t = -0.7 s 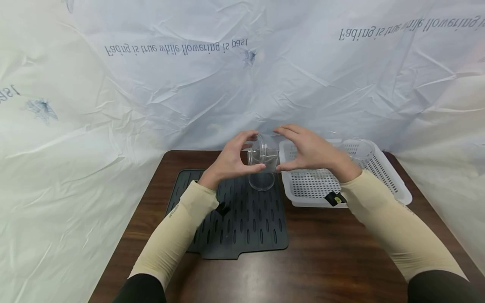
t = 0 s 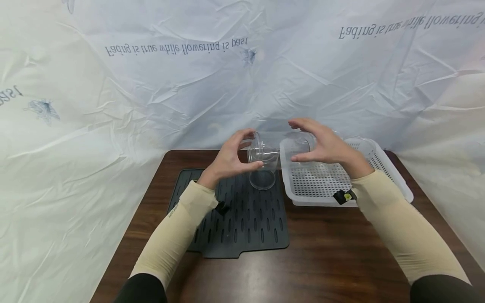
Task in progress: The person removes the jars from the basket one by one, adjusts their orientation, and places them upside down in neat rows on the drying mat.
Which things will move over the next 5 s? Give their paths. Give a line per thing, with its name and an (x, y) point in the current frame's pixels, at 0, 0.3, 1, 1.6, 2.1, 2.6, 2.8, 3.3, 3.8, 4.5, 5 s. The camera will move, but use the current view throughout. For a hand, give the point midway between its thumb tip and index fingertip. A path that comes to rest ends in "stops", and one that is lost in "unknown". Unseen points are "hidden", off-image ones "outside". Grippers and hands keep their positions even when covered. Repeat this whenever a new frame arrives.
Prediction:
wide clear plastic jar: (282, 151) (283, 151) (280, 150) (281, 149) (282, 149) (284, 150) (283, 149) (283, 148) (282, 148) (277, 156) (273, 161)
left hand: (262, 147) (261, 147) (257, 146) (256, 145) (258, 146) (260, 147) (258, 147) (250, 147) (236, 158) (227, 173) (224, 180)
right hand: (293, 140) (301, 136) (308, 137) (310, 139) (308, 145) (306, 146) (306, 144) (308, 138) (305, 135) (295, 142) (286, 148)

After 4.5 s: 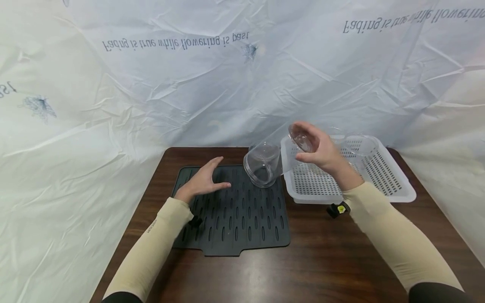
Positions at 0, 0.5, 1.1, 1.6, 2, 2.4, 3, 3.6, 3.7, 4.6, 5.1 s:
wide clear plastic jar: (279, 154) (275, 159) (270, 168) (268, 173) (266, 176) (265, 180) (265, 185) stops
left hand: (227, 171) (225, 178) (223, 182) (222, 187) (222, 189) unknown
right hand: (297, 140) (288, 146) (278, 155) (271, 162) (269, 164) (266, 169) (265, 174) (264, 176) (264, 176) (263, 180) (263, 180)

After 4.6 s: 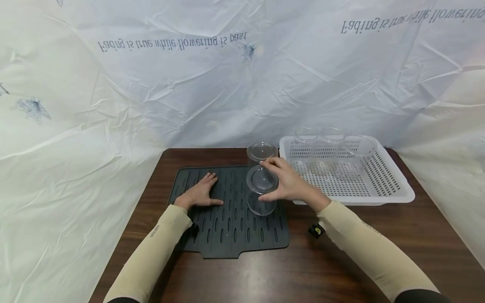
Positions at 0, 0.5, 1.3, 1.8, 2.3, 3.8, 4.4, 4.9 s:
right hand: (261, 182) (261, 181) (261, 178) (267, 169) (283, 154) (322, 127) (333, 124) (336, 129)

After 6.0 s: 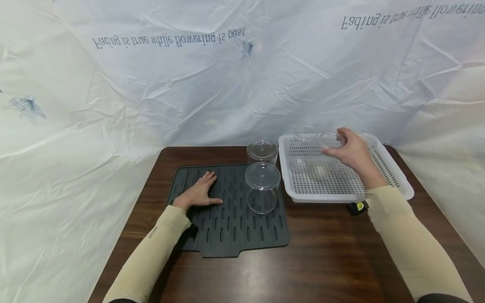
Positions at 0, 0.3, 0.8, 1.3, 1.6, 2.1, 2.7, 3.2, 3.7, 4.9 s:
tall narrow clear plastic jar: (325, 156) (326, 157) (325, 156) (325, 156) (327, 155) (332, 152) (334, 149) (337, 144) (335, 139) (324, 134)
right hand: (334, 139) (331, 145) (326, 153) (326, 152) (329, 151) (332, 147) (334, 145) (335, 139) (331, 132) (316, 127)

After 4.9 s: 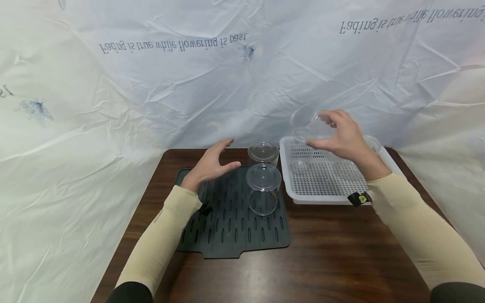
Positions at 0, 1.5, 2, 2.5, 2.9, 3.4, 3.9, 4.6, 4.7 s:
tall narrow clear plastic jar: (323, 135) (292, 141) (288, 144) (287, 146) (287, 146) (285, 145) (283, 143) (281, 140) (281, 140)
left hand: (238, 150) (256, 141) (260, 140) (264, 141) (263, 143) (261, 143) (259, 142) stops
right hand: (316, 128) (288, 140) (281, 144) (276, 147) (276, 148) (273, 147) (286, 126) (309, 116) (309, 118)

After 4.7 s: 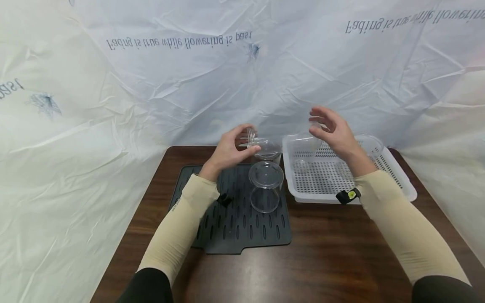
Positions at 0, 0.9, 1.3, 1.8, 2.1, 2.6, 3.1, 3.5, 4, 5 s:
tall narrow clear plastic jar: (285, 138) (286, 141) (287, 140) (289, 140) (292, 136) (295, 137) (295, 148) (294, 157) (291, 170) (278, 196)
left hand: (260, 138) (260, 139) (261, 139) (257, 136) (248, 136) (235, 147) (229, 160) (225, 168) (222, 173) (223, 176)
right hand: (314, 117) (314, 132) (313, 134) (315, 129) (321, 122) (327, 122) (326, 127) (321, 135) (312, 145) (282, 179)

